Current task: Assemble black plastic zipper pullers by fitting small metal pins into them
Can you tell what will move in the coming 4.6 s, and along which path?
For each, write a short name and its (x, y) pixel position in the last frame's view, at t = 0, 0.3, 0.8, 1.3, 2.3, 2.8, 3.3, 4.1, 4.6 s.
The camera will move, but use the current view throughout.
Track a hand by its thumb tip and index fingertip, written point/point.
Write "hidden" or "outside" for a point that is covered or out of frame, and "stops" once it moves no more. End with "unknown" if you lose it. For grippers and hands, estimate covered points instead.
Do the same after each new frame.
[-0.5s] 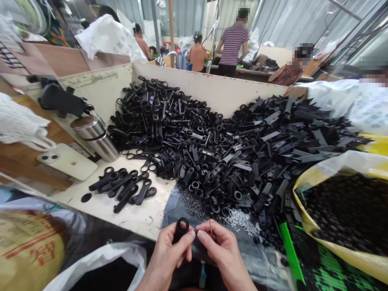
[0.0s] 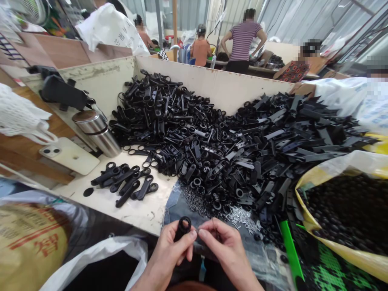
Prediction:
black plastic puller with ring end: (182, 229) (186, 231) (186, 232) (188, 231) (197, 236) (204, 235) (199, 231) (200, 229) (196, 230)
thin metal pick tool: (213, 225) (214, 226) (214, 226) hidden hidden hidden hidden (206, 231) (199, 239)
left hand: (199, 227)/(196, 234) (202, 230)/(197, 239) (198, 232)/(195, 242) (205, 231)/(199, 238) (211, 228)/(205, 233) (214, 241)/(214, 230) (204, 250)/(206, 237) (202, 245)/(206, 228) (202, 230)/(202, 238)
right hand: (200, 229)/(198, 234) (202, 230)/(197, 233) (202, 232)/(198, 237) (205, 234)/(200, 236) (212, 234)/(210, 233) (218, 229)/(215, 228) (208, 227)/(205, 227) (208, 228)/(205, 239) (205, 235)/(200, 232)

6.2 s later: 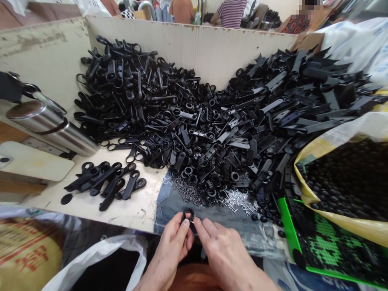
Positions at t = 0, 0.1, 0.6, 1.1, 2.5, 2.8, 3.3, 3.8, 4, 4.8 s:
black plastic puller with ring end: (187, 221) (187, 220) (186, 221) (191, 219) (184, 207) (185, 208) (187, 210) (188, 220) (193, 225) (197, 220)
thin metal pick tool: (193, 223) (192, 223) (195, 232) (233, 176) hidden hidden hidden hidden hidden hidden
flat black plastic cover piece: hidden hidden hidden hidden (193, 216) (194, 218) (195, 220) (191, 229) (193, 241) (194, 229)
left hand: (193, 217)/(192, 215) (194, 218)/(192, 216) (192, 226)/(189, 212) (195, 206)/(196, 200) (184, 206)/(183, 192) (187, 206)/(189, 196) (190, 207)/(193, 200) (194, 215)/(191, 196) (197, 230)/(186, 197) (197, 228)/(204, 223)
right hand: (206, 232)/(193, 220) (205, 234)/(193, 221) (210, 248)/(202, 247) (236, 182)/(235, 185) (194, 225)/(189, 230) (196, 228)/(188, 224) (195, 230)/(188, 229) (200, 213)/(201, 210) (191, 224)/(203, 231) (193, 223)/(190, 219)

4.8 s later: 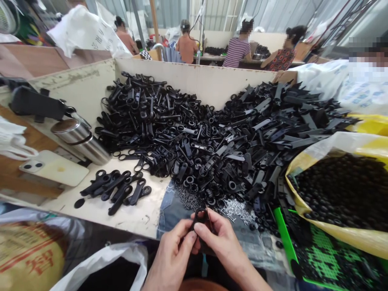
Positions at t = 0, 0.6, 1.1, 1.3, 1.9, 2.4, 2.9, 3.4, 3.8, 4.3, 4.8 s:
black plastic puller with ring end: (198, 222) (178, 214) (176, 213) (174, 214) (185, 232) hidden hidden hidden hidden hidden hidden
black plastic puller with ring end: hidden hidden hidden hidden hidden hidden hidden hidden (181, 168) (214, 204) (207, 183)
flat black plastic cover piece: (195, 230) (178, 222) (176, 220) (173, 222) (178, 241) hidden hidden hidden hidden hidden hidden
left hand: (198, 229)/(204, 227) (178, 213)/(180, 212) (178, 214)/(183, 210) (180, 214)/(184, 210) (183, 237)/(190, 223) (124, 196)/(126, 187) (126, 199)/(132, 183) (130, 197)/(132, 182) (140, 192)/(137, 178) (180, 205)/(186, 191) (207, 186)/(207, 179)
right hand: (194, 223)/(192, 222) (191, 212)/(188, 204) (176, 230)/(181, 238) (184, 223)/(187, 212) (177, 235)/(175, 232) (172, 218)/(168, 218) (139, 165)/(138, 167) (147, 162)/(146, 161) (197, 156)/(197, 158) (230, 196)/(231, 197) (222, 182)/(220, 181)

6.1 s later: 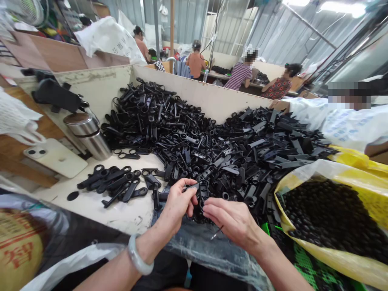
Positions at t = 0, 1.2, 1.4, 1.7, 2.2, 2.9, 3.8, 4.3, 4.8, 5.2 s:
black plastic puller with ring end: (191, 188) (174, 240) (174, 237) (183, 236) (189, 251) (187, 249) (189, 244) (185, 241) (176, 241) (174, 242)
thin metal pick tool: (217, 232) (188, 199) (196, 194) hidden hidden hidden hidden (205, 229) (196, 219) hidden
small black plastic ring insert: hidden hidden hidden (189, 231) (193, 246) (191, 244) (191, 240) (186, 239) (180, 233) (178, 235)
left hand: (199, 186)/(197, 183) (179, 228)/(186, 219) (182, 226)/(186, 219) (189, 232)/(193, 228) (190, 254)/(201, 250) (187, 263)/(198, 257) (190, 248)/(196, 240) (177, 247)/(189, 234) (185, 250)/(182, 238) (184, 246)/(179, 234)
right hand: (208, 213)/(201, 212) (192, 198)/(187, 195) (195, 194)/(192, 188) (198, 235)/(190, 224) (204, 244)/(194, 239) (199, 242)/(194, 244) (197, 246)/(194, 245) (189, 239)/(186, 231) (182, 228)/(179, 226) (179, 237)/(177, 228)

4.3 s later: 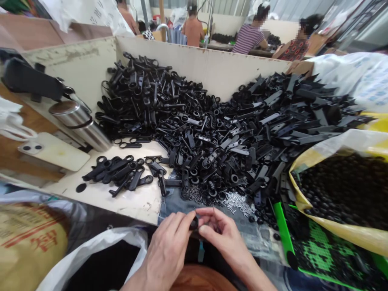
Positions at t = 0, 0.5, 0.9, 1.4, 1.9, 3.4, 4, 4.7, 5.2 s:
black plastic puller with ring end: (194, 225) (185, 225) (183, 226) (184, 230) (172, 218) (178, 215) (183, 216) (188, 213) (193, 223)
thin metal pick tool: (214, 213) (204, 203) hidden hidden hidden (205, 202) (216, 212) (217, 214) hidden
small black plastic ring insert: (195, 222) (188, 217) (187, 219) (189, 220) (176, 210) (180, 208) (186, 209) (189, 208) (195, 211)
left hand: (187, 230)/(198, 217) (194, 234)/(191, 221) (193, 229)/(187, 218) (194, 230)/(187, 217) (184, 217)/(183, 212) (194, 211)/(190, 219) (199, 213)/(195, 220) (204, 212)/(199, 220) (206, 215)/(200, 224)
right hand: (198, 224)/(195, 215) (190, 212)/(187, 210) (188, 221)/(185, 212) (191, 222)/(184, 214) (207, 219)/(201, 213) (208, 207)/(203, 211) (204, 214)/(202, 219) (205, 216)/(201, 217) (208, 219)/(207, 222)

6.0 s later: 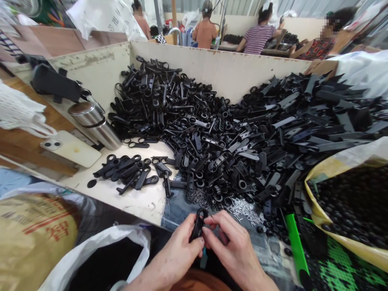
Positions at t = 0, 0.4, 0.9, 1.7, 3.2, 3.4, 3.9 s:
black plastic puller with ring end: (198, 226) (200, 224) (196, 223) (194, 217) hidden (203, 212) (199, 213)
thin metal pick tool: hidden hidden (204, 231) (202, 220) hidden (263, 188) (271, 191)
small black plastic ring insert: (201, 214) (204, 213) (200, 215) (197, 212) hidden (204, 197) (199, 197)
left hand: (203, 240)/(206, 223) (200, 236)/(199, 213) (203, 225)/(205, 229) (202, 216)/(202, 221) unknown
right hand: (208, 227)/(205, 226) (208, 223)/(206, 230) (209, 231)/(199, 227) (216, 231)/(202, 220) (273, 193)/(265, 194) (272, 190)/(264, 190) (283, 194)/(275, 193)

